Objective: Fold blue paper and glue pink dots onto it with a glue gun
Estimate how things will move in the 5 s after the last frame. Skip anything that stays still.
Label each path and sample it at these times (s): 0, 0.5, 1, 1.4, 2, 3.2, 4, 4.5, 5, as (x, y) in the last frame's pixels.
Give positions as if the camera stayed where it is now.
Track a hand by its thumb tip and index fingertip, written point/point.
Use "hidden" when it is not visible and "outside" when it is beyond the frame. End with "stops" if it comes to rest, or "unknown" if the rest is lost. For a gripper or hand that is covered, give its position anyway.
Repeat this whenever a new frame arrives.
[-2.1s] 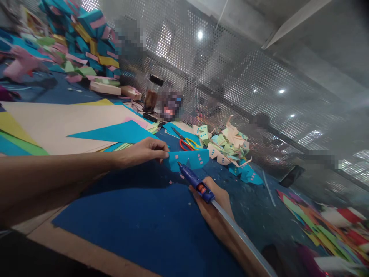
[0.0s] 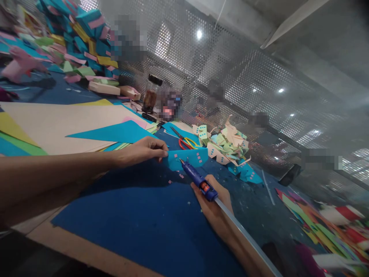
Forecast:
folded blue paper with pink dots: (187, 158) (184, 152) (179, 142) (179, 143) (180, 146) (186, 161) stops
blue hot glue gun: (201, 182) (208, 180) (202, 177) (199, 177) (202, 177) (196, 186) stops
left hand: (169, 155)/(164, 160) (169, 151)/(164, 155) (164, 143)/(160, 147) (165, 144)/(161, 149) (164, 145)/(160, 151) (170, 157)/(163, 163) (170, 157)/(163, 163) (170, 157)/(163, 163) (169, 155)/(163, 160)
right hand: (196, 188)/(203, 194) (198, 183)/(203, 190) (195, 182)/(196, 189) (193, 185)/(192, 180) (194, 183)/(194, 189) (197, 191)/(198, 191) stops

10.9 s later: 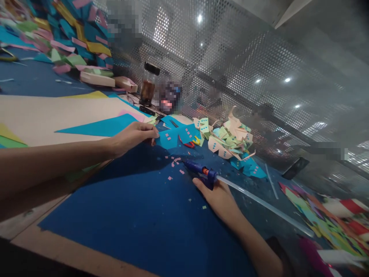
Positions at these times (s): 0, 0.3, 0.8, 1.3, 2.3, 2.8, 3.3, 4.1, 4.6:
folded blue paper with pink dots: (178, 136) (176, 136) (177, 136) (177, 137) (180, 140) (186, 152) (185, 162) (184, 168) (187, 162)
blue hot glue gun: (203, 172) (204, 172) (209, 177) (210, 179) (206, 185) (204, 188) (197, 201) (193, 207) (197, 201)
left hand: (161, 135)/(156, 141) (160, 136)/(155, 142) (161, 136)/(157, 142) (161, 137)/(156, 142) (163, 139)/(158, 145) (168, 150)/(161, 155) (165, 155)/(160, 160) (164, 158)/(161, 163) (166, 156)/(160, 160)
right hand: (196, 177)/(195, 173) (196, 178)/(196, 175) (200, 185)/(200, 189) (201, 188)/(203, 194) unknown

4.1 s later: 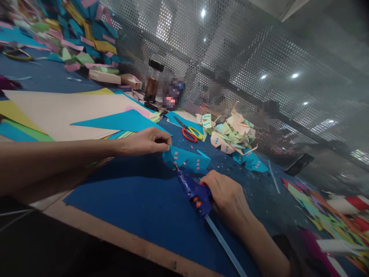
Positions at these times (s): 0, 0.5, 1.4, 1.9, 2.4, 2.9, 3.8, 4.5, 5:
folded blue paper with pink dots: (187, 158) (190, 153) (191, 143) (192, 143) (191, 145) (191, 149) (190, 151) (191, 148) (191, 148)
blue hot glue gun: (195, 194) (199, 189) (204, 178) (203, 178) (201, 181) (199, 184) (198, 187) (199, 185) (199, 184)
right hand: (202, 184)/(201, 187) (204, 184)/(203, 184) (209, 181)/(206, 180) (207, 181)/(205, 181) (205, 181)/(205, 180) (204, 181)/(204, 182) (206, 180)/(204, 182) (203, 181)/(205, 181) (203, 181)/(205, 181)

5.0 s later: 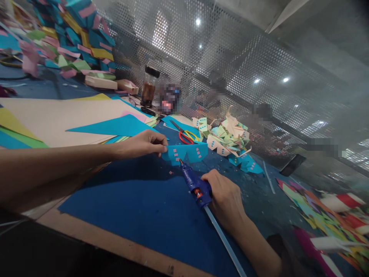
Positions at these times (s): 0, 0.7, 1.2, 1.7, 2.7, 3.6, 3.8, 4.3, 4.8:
folded blue paper with pink dots: (187, 152) (187, 153) (188, 153) (187, 153) (183, 143) (184, 145) (184, 146) stops
blue hot glue gun: (196, 187) (196, 189) (195, 189) (196, 189) (237, 158) (243, 167) (242, 167) (243, 171) (239, 174)
left hand: (168, 152)/(162, 155) (168, 152)/(162, 156) (167, 153)/(162, 156) (167, 152)/(162, 156) (167, 144)/(161, 147) (167, 143)/(161, 149) (167, 145)/(162, 149) stops
right hand: (199, 184)/(202, 184) (200, 184)/(201, 185) (200, 184)/(200, 186) (199, 185)/(201, 185) (222, 163)/(225, 167) (235, 168)/(233, 174) (236, 167)/(232, 176) (235, 170)/(234, 180) (234, 173)/(236, 188)

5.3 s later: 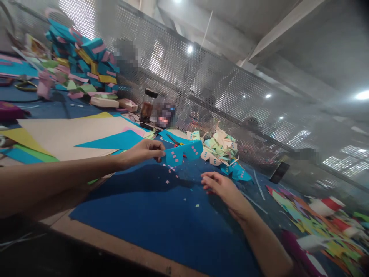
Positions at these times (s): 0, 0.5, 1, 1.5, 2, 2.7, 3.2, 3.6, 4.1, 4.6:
folded blue paper with pink dots: (184, 152) (186, 157) (188, 161) (189, 163) (189, 162) (186, 158) (185, 161) (186, 164) (188, 162) (190, 165)
left hand: (167, 155)/(163, 158) (169, 161)/(166, 164) (170, 162)/(166, 166) (170, 164)/(166, 167) (170, 163)/(166, 167) (169, 160)/(165, 163) (168, 161)/(164, 164) (169, 163)/(167, 164) (174, 155)/(170, 156) (177, 157)/(172, 158)
right hand: (204, 175)/(202, 177) (178, 167)/(176, 163) (178, 169)/(175, 166) (177, 170)/(175, 167) (177, 170)/(174, 167) (181, 168)/(179, 167) (211, 155)/(206, 152) (206, 160)/(203, 159) (210, 160)/(204, 162) (211, 161)/(208, 164)

